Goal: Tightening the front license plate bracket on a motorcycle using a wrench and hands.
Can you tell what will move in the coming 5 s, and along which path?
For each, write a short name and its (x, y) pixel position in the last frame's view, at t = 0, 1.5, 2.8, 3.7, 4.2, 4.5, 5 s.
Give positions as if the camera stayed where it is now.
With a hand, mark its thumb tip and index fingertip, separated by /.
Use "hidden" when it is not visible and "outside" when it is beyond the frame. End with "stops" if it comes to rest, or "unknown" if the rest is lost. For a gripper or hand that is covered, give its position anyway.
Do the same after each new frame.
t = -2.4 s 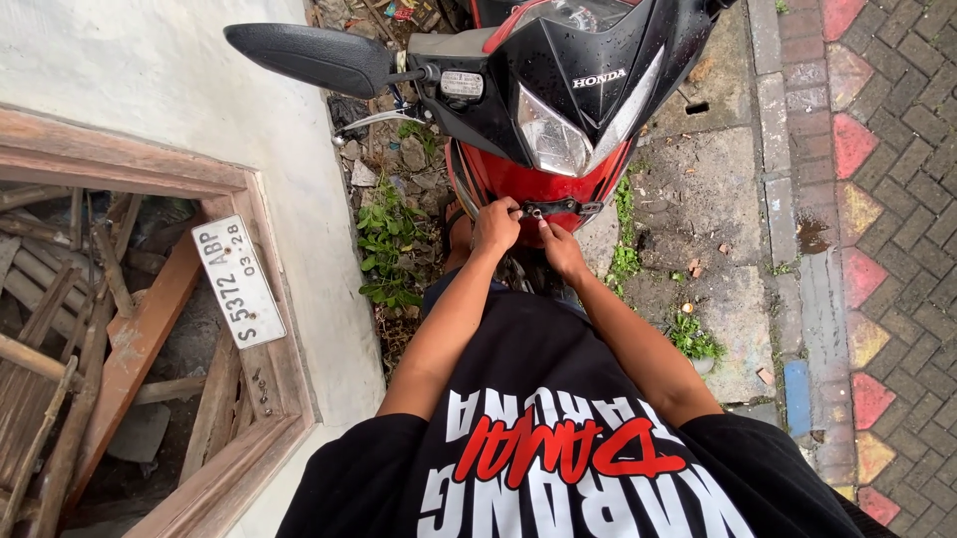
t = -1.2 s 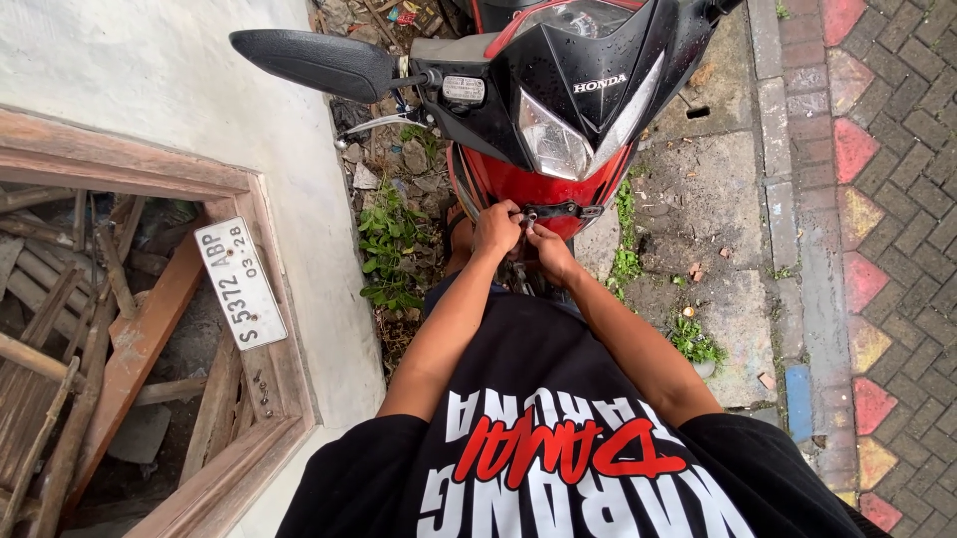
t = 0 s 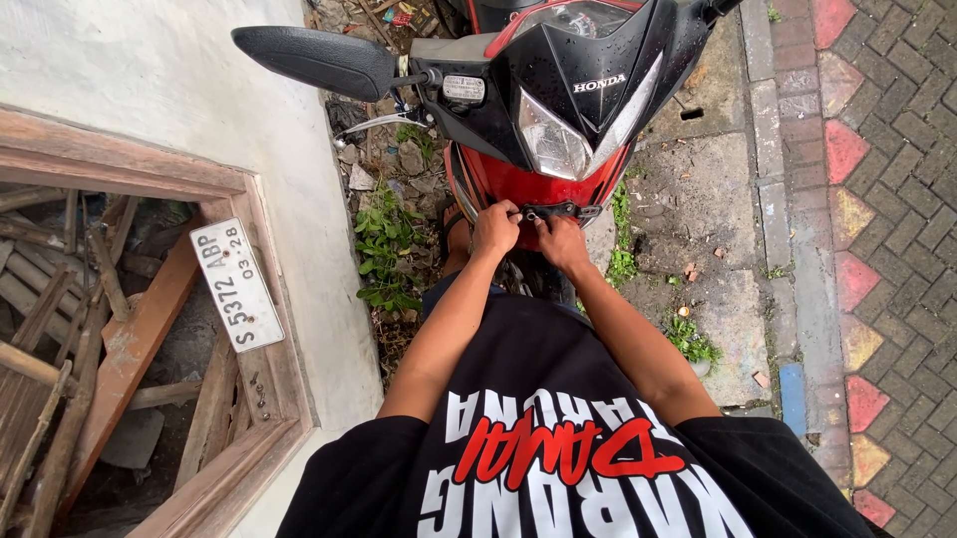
small silver wrench: (541, 223) (541, 223) (541, 220) (530, 218) (533, 216) (517, 239) (529, 215)
right hand: (534, 221)/(545, 234) (537, 221)/(550, 228) (535, 220)/(543, 214) (529, 208)/(528, 211) stops

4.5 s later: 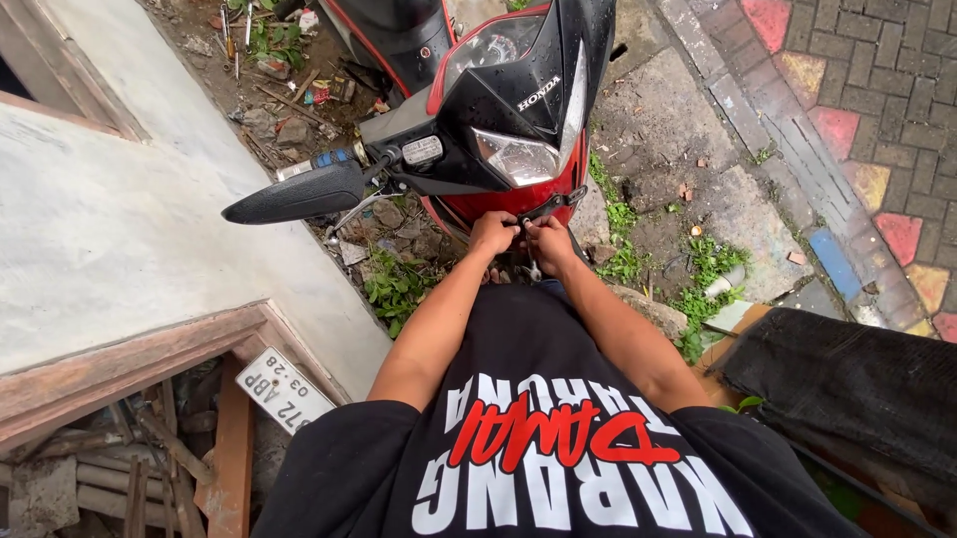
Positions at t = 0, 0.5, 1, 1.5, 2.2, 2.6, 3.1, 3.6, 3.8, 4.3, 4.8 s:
small silver wrench: (531, 250) (533, 224) (531, 219) (533, 246) (534, 225) (520, 250) (538, 224) (524, 250) (535, 250) (536, 224) (527, 251)
right hand: (526, 223)/(532, 221) (529, 225)/(533, 215) (531, 223)/(530, 217) (529, 225)/(529, 228) (529, 225)/(538, 217) (526, 222)/(525, 231) (530, 224)/(539, 219) (528, 222)/(522, 236) (530, 222)/(532, 236) (529, 226)/(539, 224) (529, 221)/(520, 237)

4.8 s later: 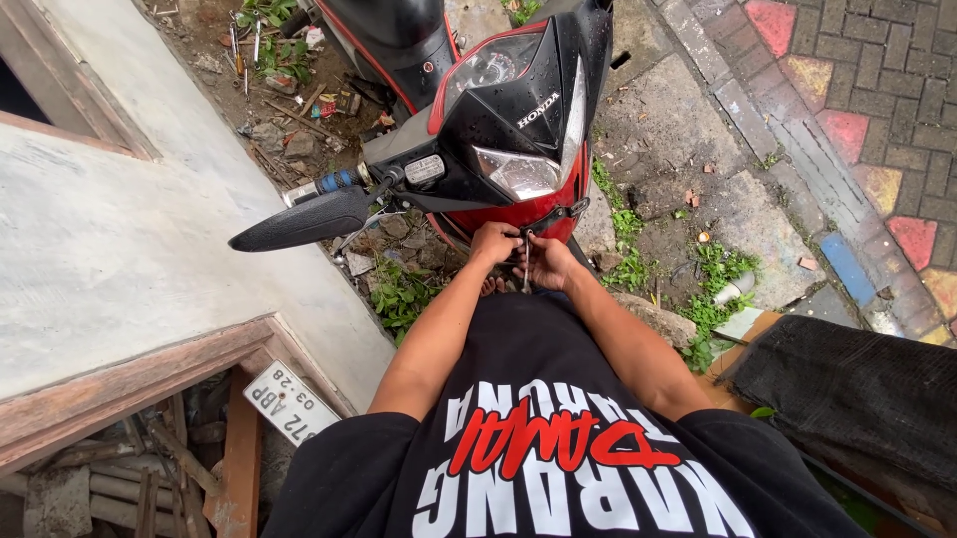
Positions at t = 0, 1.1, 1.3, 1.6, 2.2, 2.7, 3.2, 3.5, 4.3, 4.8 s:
small silver wrench: (526, 263) (535, 239) (527, 260) (541, 234) (542, 234) (535, 251) (541, 237) (533, 242) (541, 236) (532, 243)
right hand: (528, 234)/(519, 249) (528, 237)/(543, 254) (529, 234)/(515, 267) (534, 226)/(529, 255) (533, 236)/(553, 242) (533, 231)/(525, 267) (536, 237)/(552, 250) (527, 239)/(532, 255) (534, 237)/(550, 249) (520, 242)/(523, 258)

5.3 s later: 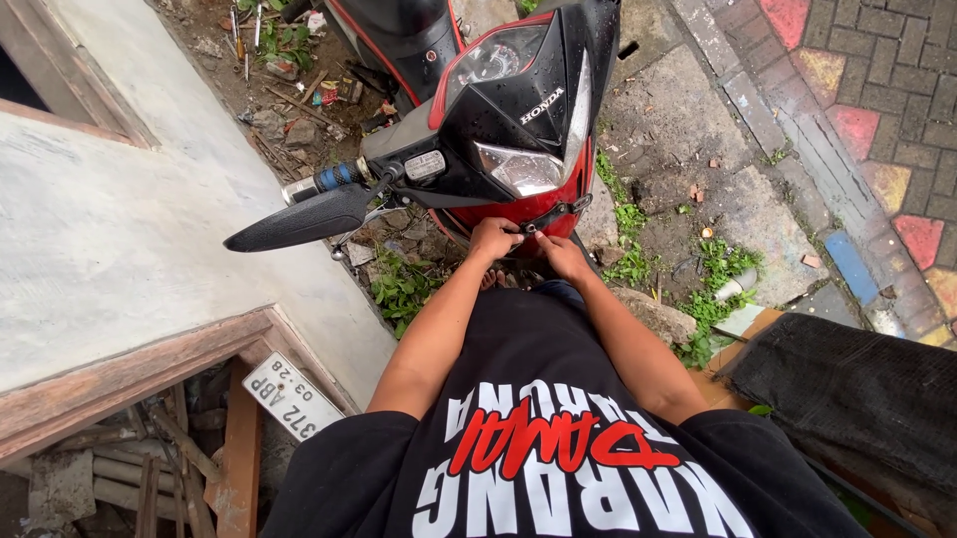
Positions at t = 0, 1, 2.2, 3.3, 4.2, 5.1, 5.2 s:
right hand: (531, 230)/(532, 250) (536, 234)/(526, 260) (532, 237)/(515, 265) (538, 232)/(553, 231) (533, 231)/(542, 247) (528, 238)/(520, 264) (529, 240)/(516, 269)

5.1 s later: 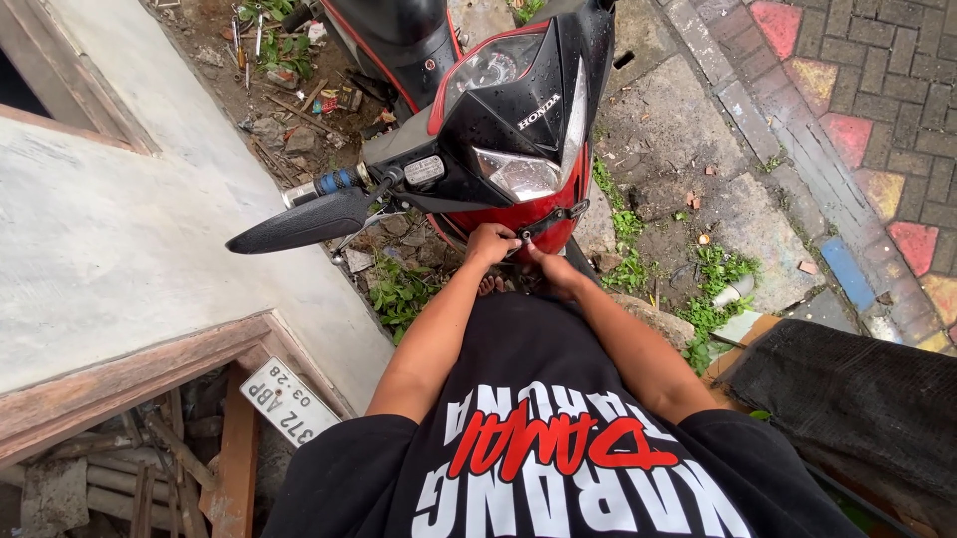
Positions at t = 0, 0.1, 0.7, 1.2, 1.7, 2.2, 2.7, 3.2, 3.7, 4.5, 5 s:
small silver wrench: (529, 245) (526, 253) (540, 236) (541, 235) (530, 244) (526, 247) (540, 240) (545, 228) (543, 232) (527, 244) (544, 240)
right hand: (527, 242)/(520, 269) (528, 244)/(515, 273) (535, 237)/(547, 254) (539, 235)/(551, 243) (530, 244)/(521, 269) (524, 248)/(515, 271) (540, 240)/(555, 253) (543, 229)/(565, 228) (540, 237)/(562, 233) (520, 236)/(520, 258) (542, 240)/(561, 251)

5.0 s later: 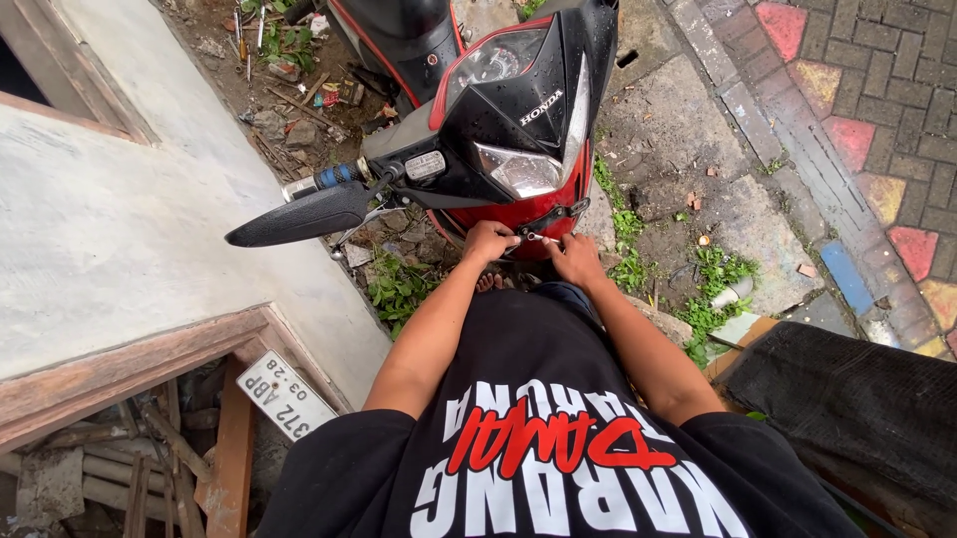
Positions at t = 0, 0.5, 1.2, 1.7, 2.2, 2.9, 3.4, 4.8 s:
right hand: (542, 239)/(561, 251) (539, 231)/(561, 232) (529, 236)/(520, 266) (538, 241)/(554, 252) (539, 230)/(565, 228) (531, 236)/(544, 253) (531, 237)/(543, 254) (537, 230)/(565, 234)

